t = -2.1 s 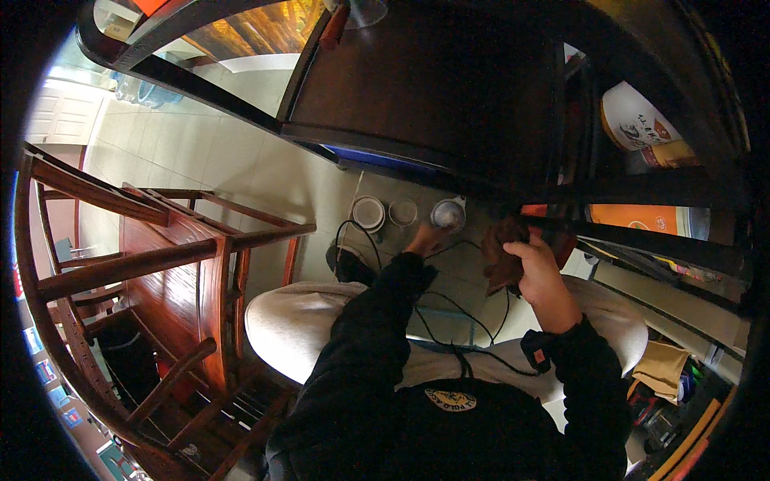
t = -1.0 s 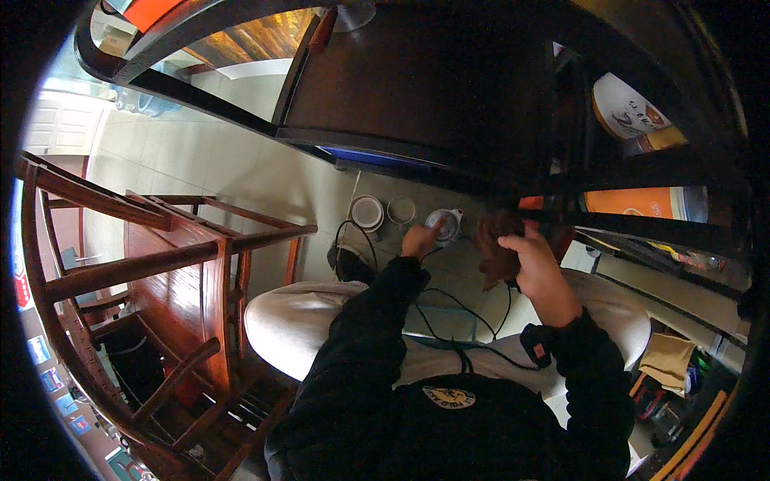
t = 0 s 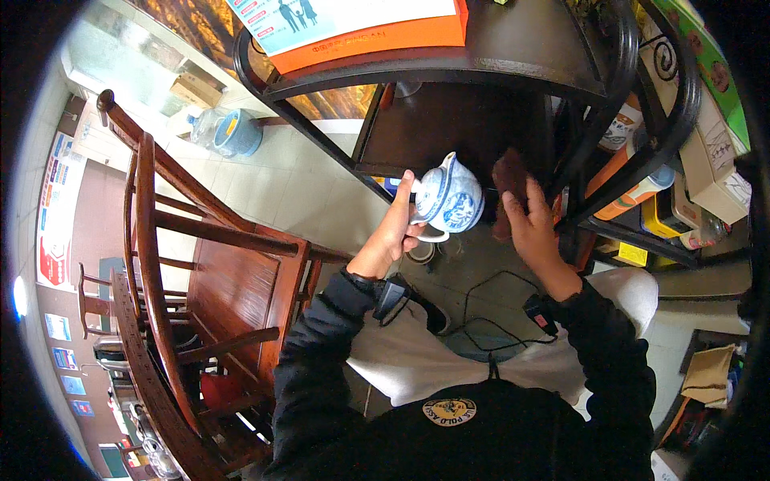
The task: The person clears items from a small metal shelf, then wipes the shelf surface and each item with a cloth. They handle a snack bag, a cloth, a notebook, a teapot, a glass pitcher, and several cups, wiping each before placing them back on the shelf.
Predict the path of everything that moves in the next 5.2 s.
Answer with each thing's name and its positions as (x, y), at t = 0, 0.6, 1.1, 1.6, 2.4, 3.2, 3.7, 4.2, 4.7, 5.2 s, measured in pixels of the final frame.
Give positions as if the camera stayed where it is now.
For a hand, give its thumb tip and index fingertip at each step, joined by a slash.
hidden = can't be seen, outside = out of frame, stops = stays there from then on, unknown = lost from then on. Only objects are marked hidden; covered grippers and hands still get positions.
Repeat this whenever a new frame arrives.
blue and white porcelain teapot: (450, 198) (451, 180) (453, 160) (450, 157) (454, 182) (474, 202) (468, 175) (465, 174) (420, 157) (440, 169)
brown cloth: (509, 184) (480, 169) (483, 185) (489, 183) (489, 188) (516, 211) (498, 222) (493, 218) (502, 199) (484, 190)
left hand: (407, 172)/(423, 214) (417, 156)/(439, 196) (409, 148)/(436, 187) (397, 144)/(426, 189) (416, 160)/(438, 198) (429, 170)/(449, 206) (412, 150)/(451, 185) (409, 155)/(439, 186) (376, 154)/(416, 182) (400, 156)/(441, 189)
right hand: (503, 197)/(518, 174) (483, 202)/(474, 174) (460, 223)/(446, 204) (476, 218)/(463, 204) (483, 204)/(486, 175) (510, 161)/(478, 154) (511, 174)/(488, 171) (506, 175)/(488, 171) (510, 173)/(495, 166) (482, 191)/(490, 171)

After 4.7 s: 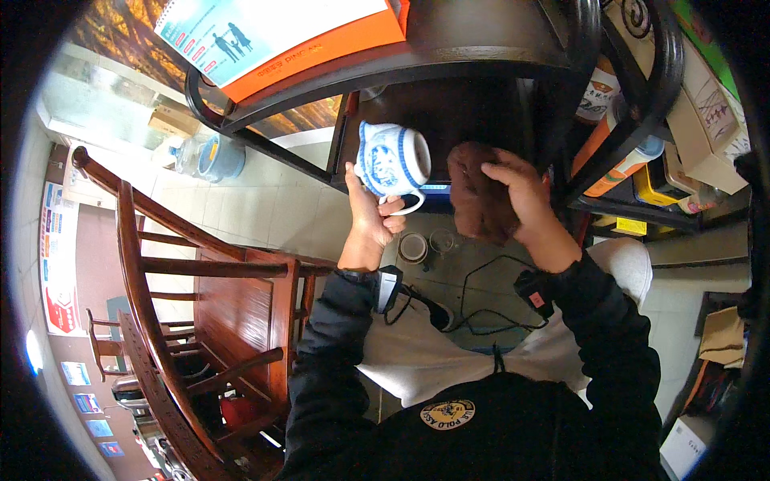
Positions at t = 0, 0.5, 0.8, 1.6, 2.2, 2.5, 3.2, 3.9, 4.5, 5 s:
blue and white porcelain teapot: (392, 160) (413, 170) (404, 166) (414, 173) (420, 172) (400, 159) (413, 105) (413, 87) (417, 71) (410, 73)
brown cloth: (479, 192) (459, 187) (452, 179) (463, 186) (471, 182) (446, 213) (461, 220) (471, 226) (483, 223) (480, 224)
left hand: (346, 164)/(391, 186) (369, 163)/(416, 190) (358, 165)/(409, 187) (370, 163)/(411, 193) (370, 161)/(413, 192) (343, 155)/(390, 183) (387, 82)/(381, 109) (443, 102)/(421, 93) (450, 83)/(431, 67) (447, 70)/(440, 65)
right hand: (483, 164)/(467, 159) (457, 188)/(462, 165) (457, 191)/(455, 169) (460, 180)/(463, 161) (466, 178)/(469, 160) (455, 217)/(452, 207) (470, 228)/(467, 216) (477, 231)/(476, 216) (488, 228)/(487, 212) (485, 229)/(486, 213)

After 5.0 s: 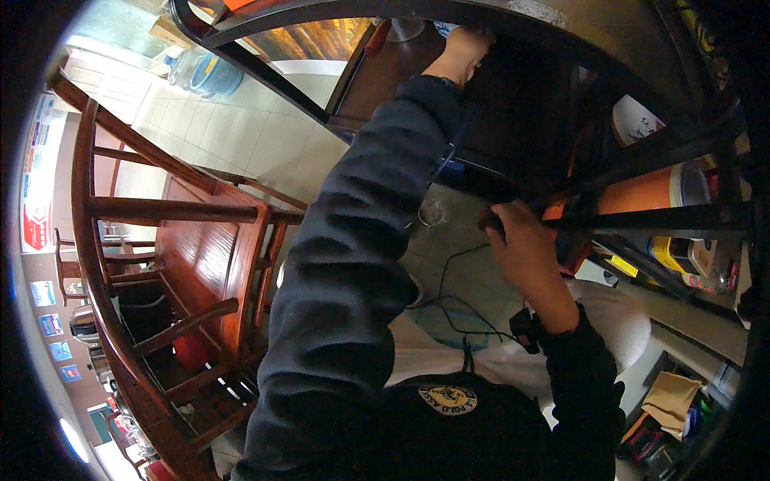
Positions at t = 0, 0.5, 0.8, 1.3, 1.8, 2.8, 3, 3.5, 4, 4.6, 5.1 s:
blue and white porcelain teapot: (450, 28) (467, 33) (463, 30) (458, 38) (445, 39) stops
brown cloth: (487, 220) (488, 220) (488, 220) (489, 219) (482, 222) (500, 234) (503, 234) (501, 234) (497, 234) (481, 230) (491, 215)
pale blue ceramic mug: (400, 213) (400, 213) (400, 213) (400, 213) (400, 213) (400, 213) (398, 211) (396, 212) (394, 216) (429, 260) (450, 275)
left hand: (494, 38)/(487, 31) (464, 31)/(460, 30) (452, 30)/(444, 27) (440, 32)/(430, 28) (413, 173)/(404, 175) (413, 226)/(401, 218) (418, 225)/(407, 220) (408, 226)/(407, 220) (408, 229)/(405, 226) (423, 257)/(421, 258) (426, 243)/(433, 225)
right hand: (491, 228)/(497, 210) (493, 230)/(499, 210) (492, 228)/(498, 212) (491, 234)/(499, 210) (493, 226)/(496, 200) (505, 232)/(514, 213) (509, 233)/(519, 215) (508, 231)/(518, 220) (505, 234)/(511, 215) (491, 235)/(496, 218) (500, 209)/(513, 181)

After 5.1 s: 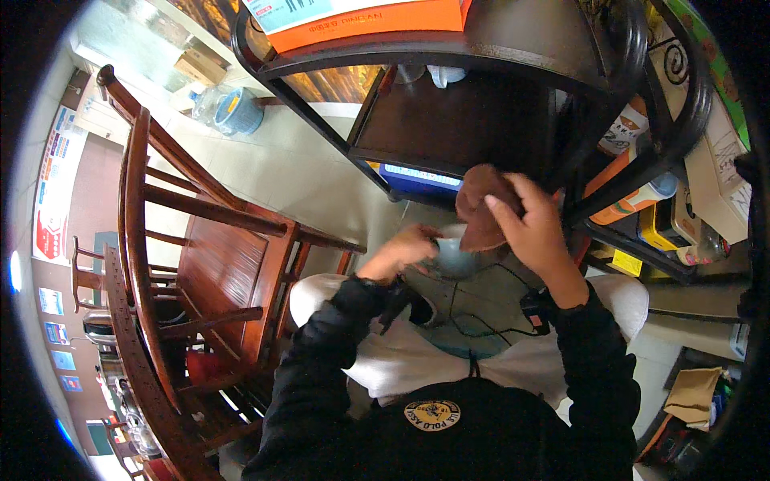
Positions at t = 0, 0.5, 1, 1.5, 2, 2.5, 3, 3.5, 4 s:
brown cloth: (484, 207) (502, 165) (464, 142) (461, 136) (467, 138) (498, 162) (468, 150) (483, 169) (492, 167)
pale blue ceramic mug: (454, 254) (426, 137) (429, 109) (426, 119) (427, 117) (446, 116) (458, 106) (458, 123) (461, 133)
left hand: (436, 253)/(442, 239) (405, 162)/(408, 146) (424, 141)/(433, 134) (413, 112)/(438, 135) (415, 113)/(438, 129) (421, 117)/(429, 120) (441, 121)/(456, 136) (441, 130)/(450, 143) (442, 133)/(451, 146)
right hand: (490, 200)/(499, 179) (528, 150)/(527, 142) (454, 178)/(445, 145) (461, 147)/(451, 115) (475, 168)/(454, 157) (518, 139)/(532, 128) (460, 161)/(461, 122) (507, 118)/(501, 114) (504, 130)/(498, 118)

